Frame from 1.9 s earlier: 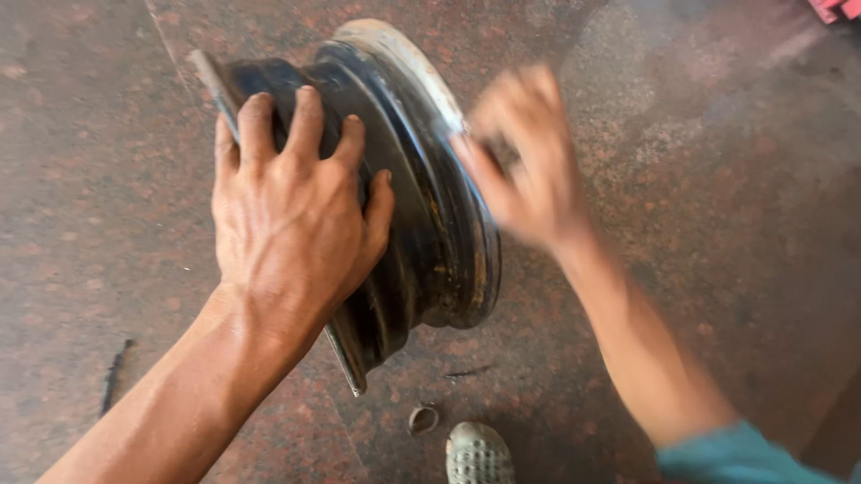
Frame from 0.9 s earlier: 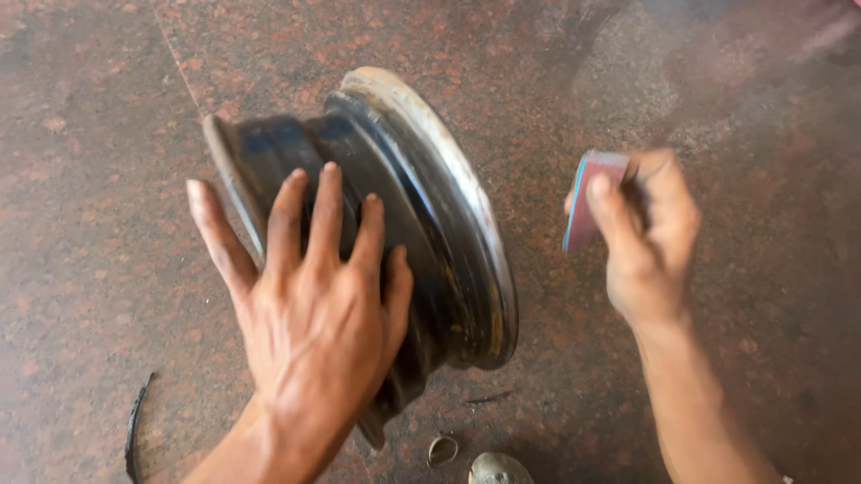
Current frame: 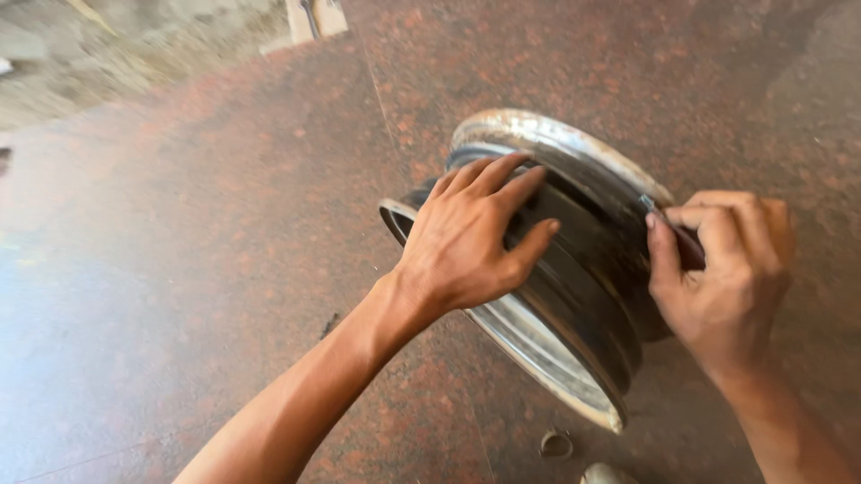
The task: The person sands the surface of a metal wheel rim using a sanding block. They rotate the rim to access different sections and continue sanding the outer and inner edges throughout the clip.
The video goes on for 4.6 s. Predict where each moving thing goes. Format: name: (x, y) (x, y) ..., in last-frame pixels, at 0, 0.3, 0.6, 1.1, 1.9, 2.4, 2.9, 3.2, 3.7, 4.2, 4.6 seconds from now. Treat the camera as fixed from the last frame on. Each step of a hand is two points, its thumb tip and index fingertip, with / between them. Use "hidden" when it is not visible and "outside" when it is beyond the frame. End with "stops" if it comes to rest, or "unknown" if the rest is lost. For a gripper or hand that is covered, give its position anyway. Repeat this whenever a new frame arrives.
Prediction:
black metal wheel rim: (545, 262) (538, 254) (544, 266) (568, 290) (585, 280) (584, 284) (590, 290) (592, 295) (595, 290) (572, 273) (545, 266)
maroon and blue sanding block: (675, 231) (691, 231) (718, 254) (771, 299) (643, 198) (632, 193) (695, 194) (644, 182) (685, 190) (729, 211) (692, 198)
left hand: (556, 232)/(535, 172) (559, 246)/(524, 176) (569, 242)/(520, 124) (557, 230)/(519, 133) (580, 244)/(529, 177) (580, 247)/(532, 181) (610, 257)/(563, 192) (610, 259)/(563, 191) (608, 260)/(558, 198) (527, 238)/(481, 177) (582, 227)/(516, 156)
right hand: (651, 218)/(673, 223) (663, 218)/(685, 219) (673, 229)/(696, 234) (734, 277)/(757, 281) (621, 195)/(644, 192) (600, 200)/(623, 190) (650, 204)/(673, 188) (626, 205)/(640, 131) (652, 207)/(661, 134) (717, 222)/(720, 180) (656, 205)/(678, 146)

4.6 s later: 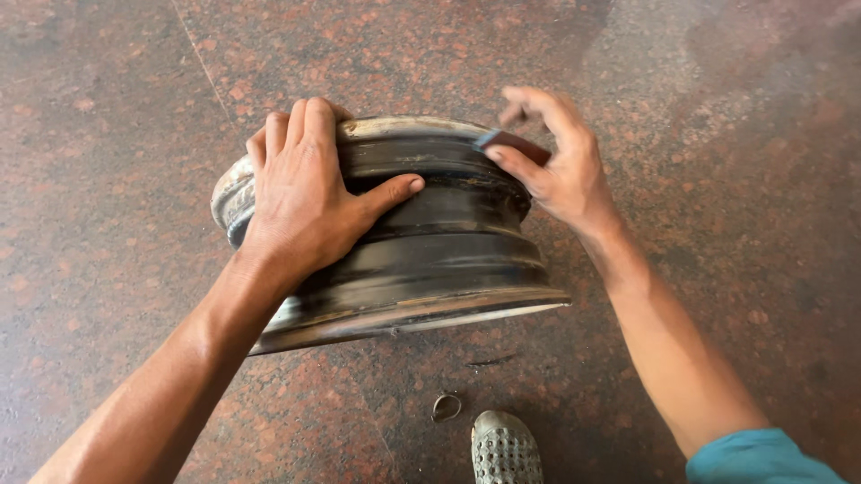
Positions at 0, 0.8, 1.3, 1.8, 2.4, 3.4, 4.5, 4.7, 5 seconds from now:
black metal wheel rim: (393, 231) (385, 246) (379, 246) (379, 264) (393, 243) (398, 233) (402, 224) (411, 222) (411, 229)
maroon and blue sanding block: (514, 145) (512, 156) (540, 141) (474, 88) (399, 197) (305, 182) (302, 109) (301, 96) (324, 153)
left hand: (418, 186)/(343, 123) (390, 212)/(317, 153) (362, 205)/(276, 170) (311, 314)/(240, 330) (305, 246)/(293, 232) (286, 215)/(299, 181) (291, 236)/(291, 201) (299, 262)/(297, 223) (309, 299)/(313, 270)
right hand: (484, 156)/(496, 99) (487, 165)/(510, 153) (547, 119)/(550, 119) (470, 38)/(469, 41) (375, 169)/(376, 151) (358, 206)/(315, 160) (348, 197)/(303, 147) (329, 139)/(301, 85) (349, 186)/(327, 143)

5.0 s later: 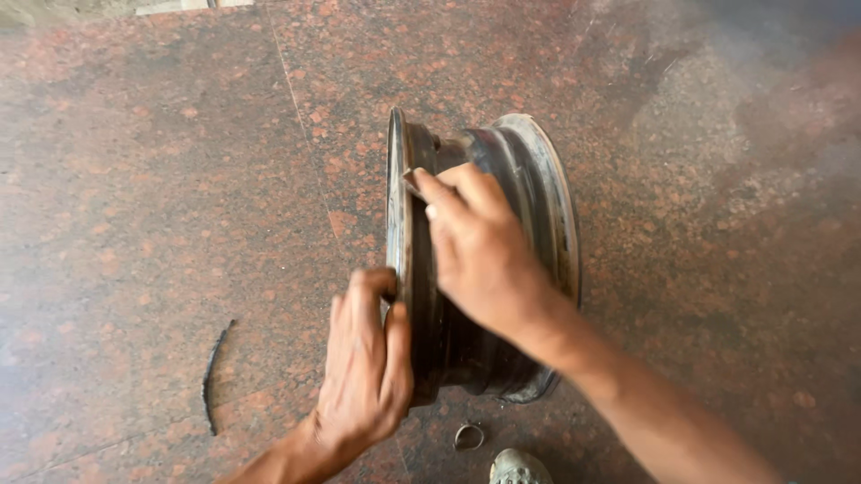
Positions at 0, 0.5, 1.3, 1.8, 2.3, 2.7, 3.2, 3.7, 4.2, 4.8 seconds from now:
black metal wheel rim: (482, 255) (492, 243) (446, 201) (452, 206) (448, 207) (455, 209) (453, 221) (454, 227) (440, 245) (427, 278)
maroon and blue sanding block: (414, 184) (433, 321) (409, 246) (412, 241) (395, 199) (404, 195) (381, 137) (376, 106) (464, 124) (555, 289)
left hand: (390, 306)/(394, 282) (409, 200)/(422, 241) (379, 228)/(409, 244) (389, 228)/(407, 253) (393, 237)/(412, 265) (398, 242)/(407, 273) (406, 266)/(397, 298) (413, 295)/(397, 310) (369, 320)/(356, 329) (347, 223)/(342, 214)
right hand: (431, 213)/(418, 176) (436, 341)/(448, 303) (415, 279)/(405, 240) (421, 261)/(404, 233) (408, 220)/(392, 199) (417, 218)/(400, 201) (389, 149)/(389, 155) (395, 109)/(403, 132) (481, 125)/(498, 141) (567, 302)/(582, 298)

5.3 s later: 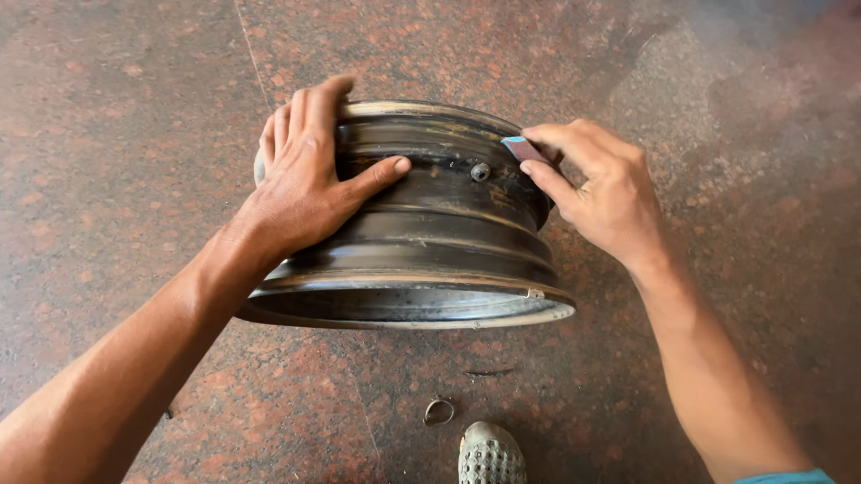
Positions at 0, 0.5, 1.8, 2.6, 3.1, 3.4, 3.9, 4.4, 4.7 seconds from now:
black metal wheel rim: (414, 215) (420, 219) (421, 215) (418, 224) (420, 219) (418, 224) (425, 205) (405, 196) (395, 196)
maroon and blue sanding block: (526, 153) (509, 148) (512, 128) (488, 126) (514, 119) (478, 125) (529, 131) (529, 168) (516, 169)
left hand: (404, 171)/(355, 89) (414, 173)/(365, 108) (432, 169)/(400, 106) (436, 172)/(409, 110) (435, 169)/(408, 105) (438, 174)/(414, 110) (423, 164)/(415, 96) (416, 101)/(436, 30) (421, 107)/(396, 62)
right hand: (531, 165)/(534, 146) (501, 149)/(517, 152) (484, 131)/(502, 127) (473, 136)/(488, 121) (507, 133)/(506, 83) (485, 138)/(482, 85) (522, 144)/(516, 109) (528, 175)/(528, 146) (516, 179)/(538, 134)

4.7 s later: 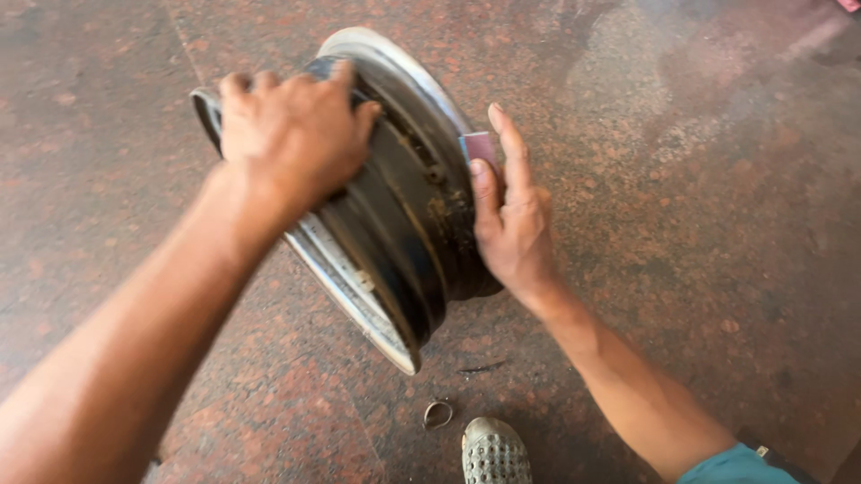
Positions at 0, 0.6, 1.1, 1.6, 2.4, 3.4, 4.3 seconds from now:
maroon and blue sanding block: (480, 157) (478, 164) (487, 173) (476, 161) (446, 114) (476, 121) (485, 185)
left hand: (379, 109)/(345, 66) (395, 145)/(368, 64) (384, 151)/(369, 92) (381, 142)/(358, 79) (365, 155)/(366, 90) (359, 140)/(358, 107) (283, 92)/(245, 69)
right hand: (482, 168)/(496, 121) (459, 142)/(451, 126) (474, 172)/(468, 163) (452, 161)/(453, 154) (421, 116)/(427, 108) (453, 122)/(457, 120) (464, 172)/(472, 166)

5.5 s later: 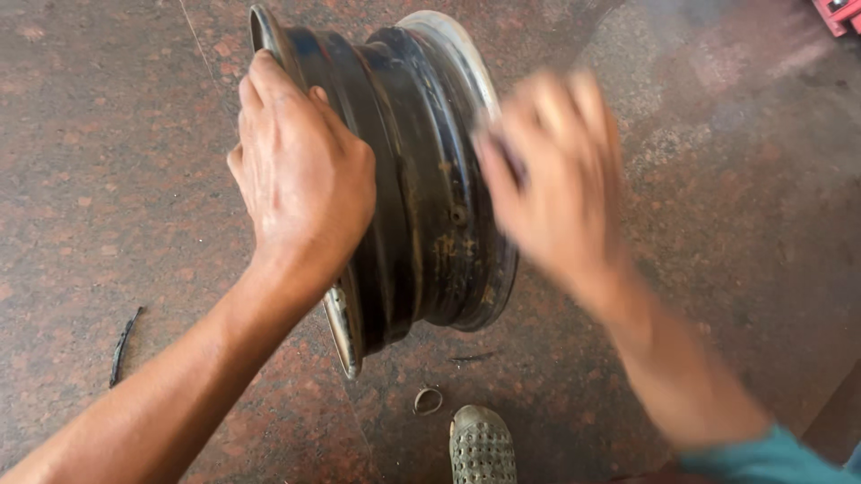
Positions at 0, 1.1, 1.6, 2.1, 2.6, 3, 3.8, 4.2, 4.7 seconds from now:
maroon and blue sanding block: (504, 151) (511, 227) (498, 193) hidden hidden hidden (517, 211) (515, 220) (518, 187)
left hand: (312, 91)/(261, 52) (330, 104)/(232, 50) (319, 82)/(245, 38) (342, 118)/(281, 70) (361, 167)/(306, 103) (338, 199)/(309, 113) (316, 140)/(307, 76) (316, 132)/(306, 70) (310, 112)/(311, 72)
right hand: (475, 130)/(484, 125) (488, 219)/(496, 205) (485, 182)/(495, 170) (473, 141)/(485, 131) (457, 77)/(468, 70) (465, 95)/(480, 100) (483, 174)/(494, 171) (488, 197)/(493, 194) (502, 179)/(507, 167)

